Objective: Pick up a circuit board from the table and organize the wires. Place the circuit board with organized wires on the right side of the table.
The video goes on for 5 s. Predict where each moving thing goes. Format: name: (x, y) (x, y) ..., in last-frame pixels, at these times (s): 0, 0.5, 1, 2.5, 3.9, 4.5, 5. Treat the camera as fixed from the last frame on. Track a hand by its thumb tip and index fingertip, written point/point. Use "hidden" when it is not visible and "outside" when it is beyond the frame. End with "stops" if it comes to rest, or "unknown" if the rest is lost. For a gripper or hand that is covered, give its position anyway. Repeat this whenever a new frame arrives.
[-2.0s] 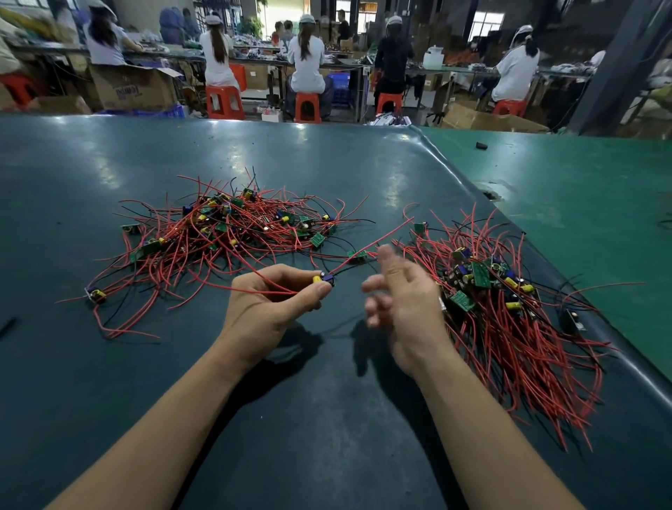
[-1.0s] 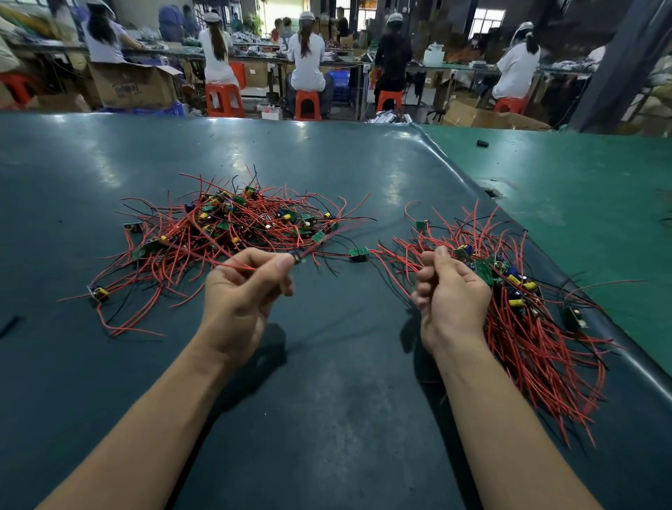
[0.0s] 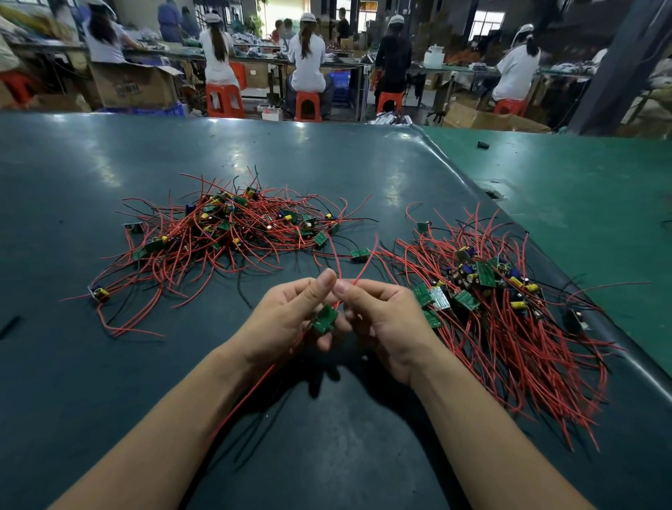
small green circuit board with red wires: (324, 320) (332, 304) (343, 301) (345, 311) (331, 270) (389, 278) (431, 285)
left hand: (337, 280)/(344, 298) (342, 290)/(356, 299) (344, 294)/(358, 309) (354, 320)/(352, 319) (328, 271)/(326, 266) (285, 277)/(283, 269) (245, 280)/(237, 254)
right hand: (335, 286)/(332, 298) (338, 282)/(336, 286) (362, 261)/(357, 273) (370, 272)/(363, 253) (324, 288)/(321, 268) (399, 256)/(375, 270) (384, 262)/(367, 276)

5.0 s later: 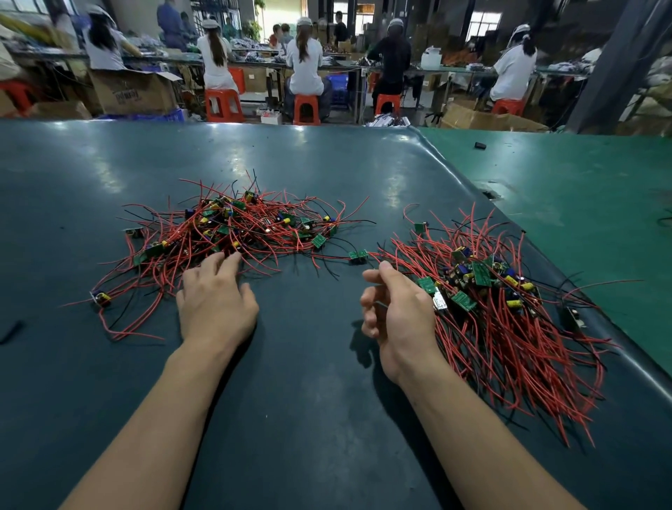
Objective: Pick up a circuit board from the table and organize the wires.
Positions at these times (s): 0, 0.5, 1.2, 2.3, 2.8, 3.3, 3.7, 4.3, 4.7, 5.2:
small green circuit board with red wires: hidden hidden (179, 268) (342, 280) (338, 277) (329, 289) (331, 287) (323, 276) (330, 285) (325, 275)
left hand: (244, 283)/(236, 258) (218, 284)/(163, 260) (240, 257)/(240, 238) (333, 281)/(339, 303) (334, 290)/(330, 279) (326, 285)/(326, 282) (330, 295)/(326, 281) (321, 288)/(315, 273) (333, 300)/(323, 278) (315, 277)/(323, 267)
right hand: (380, 264)/(364, 277) (377, 268)/(364, 279) (374, 271)/(362, 281) (373, 247)/(371, 279) (345, 265)/(331, 278) (332, 296)/(327, 278) (327, 304)/(340, 297) (335, 278)/(328, 271) (342, 279)/(337, 283) (354, 266)/(341, 276)

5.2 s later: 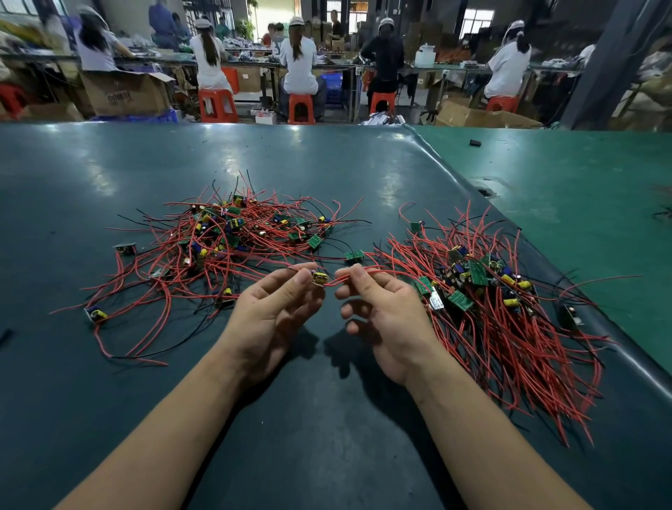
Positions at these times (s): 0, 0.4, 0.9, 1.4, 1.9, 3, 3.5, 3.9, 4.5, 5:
small green circuit board with red wires: (318, 278) (302, 277) (313, 298) (332, 322) (323, 340) (311, 337) (315, 346) (315, 343) (312, 339) (313, 331)
left hand: (308, 279)/(316, 269) (294, 271)/(315, 256) (312, 288)/(327, 281) (332, 308)/(340, 311) (332, 325)/(332, 326) (333, 312)/(329, 325) (340, 323)/(329, 333) (343, 321)/(330, 331) (334, 315)/(327, 327) (334, 307)/(324, 319)
right hand: (347, 267)/(335, 278) (393, 273)/(371, 249) (349, 279)/(339, 277) (331, 296)/(331, 295) (343, 280)/(337, 277) (363, 280)/(349, 269) (370, 276)/(365, 273) (379, 270)/(378, 261) (386, 271)/(383, 264) (342, 283)/(332, 276)

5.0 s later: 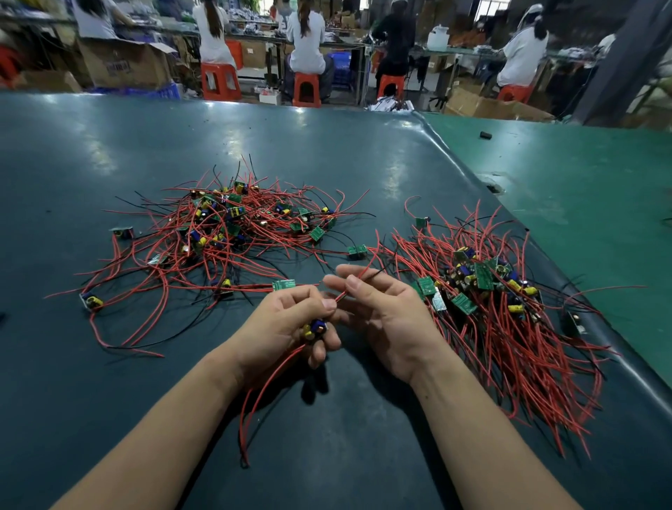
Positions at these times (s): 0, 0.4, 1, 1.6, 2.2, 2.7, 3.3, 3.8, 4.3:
small green circuit board with red wires: (314, 329) (312, 330) (312, 340) (306, 272) (322, 276) (320, 271) (312, 266) (314, 272) (300, 266)
left hand: (336, 306)/(326, 318) (337, 307)/(328, 322) (346, 332)/(325, 331) (310, 276)/(312, 260) (331, 291)/(318, 261) (328, 284)/(319, 265) (321, 280)/(309, 259) (319, 284)/(310, 268) (304, 276)/(295, 261)
right hand: (346, 281)/(336, 274) (345, 277)/(338, 287) (382, 257)/(377, 254) (350, 271)/(344, 266) (343, 264)/(330, 262) (365, 258)/(362, 257) (398, 255)/(402, 242) (420, 258)/(412, 251) (403, 256)/(406, 276)

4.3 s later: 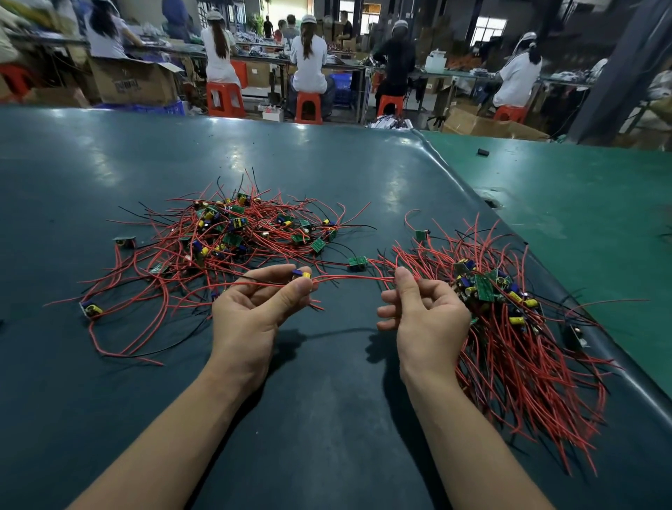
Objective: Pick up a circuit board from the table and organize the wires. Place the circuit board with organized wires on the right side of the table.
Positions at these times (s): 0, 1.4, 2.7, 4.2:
small green circuit board with red wires: (301, 276) (283, 262) hidden hidden
small green circuit board with red wires: (284, 297) (284, 297) (284, 297) (328, 283)
left hand: (305, 285)/(296, 271) (276, 265)/(274, 256) (276, 298)/(277, 283) (331, 292)/(327, 278)
right hand: (403, 267)/(406, 287) (442, 266)/(429, 271) (398, 265)/(372, 286) (349, 279)/(349, 283)

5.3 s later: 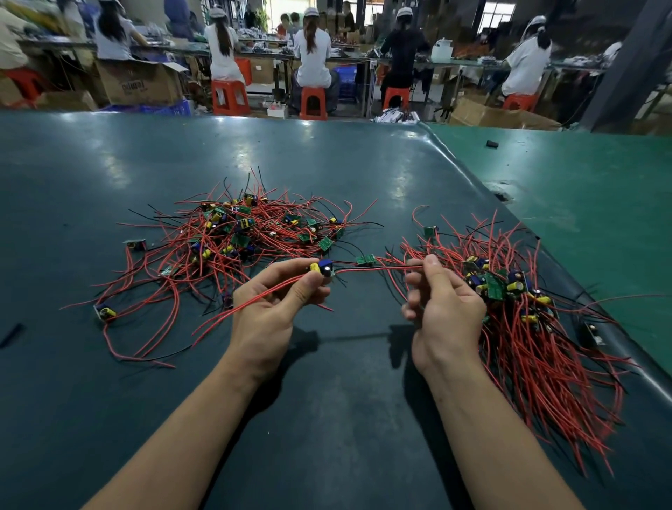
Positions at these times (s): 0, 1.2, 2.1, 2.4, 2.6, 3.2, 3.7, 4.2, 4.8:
small green circuit board with red wires: (321, 268) (272, 252) (333, 316) (337, 333) (329, 347) (318, 274) (394, 255) (419, 275) (449, 299)
small green circuit board with red wires: (235, 298) (235, 298) (235, 298) (235, 298) (235, 298) (235, 298) (235, 298) (249, 292) (267, 285)
left hand: (319, 279)/(318, 265) (264, 253)/(263, 256) (347, 309)/(347, 309) (364, 334)/(335, 337) (357, 346)/(329, 343) (311, 277)/(321, 267) (335, 291)/(334, 278) (270, 303)/(273, 283) (282, 267)/(281, 263)
right hand: (426, 256)/(408, 266) (424, 257)/(409, 266) (343, 288)/(339, 296) (383, 270)/(374, 280) (397, 266)/(389, 276) (337, 286)/(341, 270) (409, 253)/(396, 270) (439, 267)/(404, 279) (326, 302)/(325, 284)

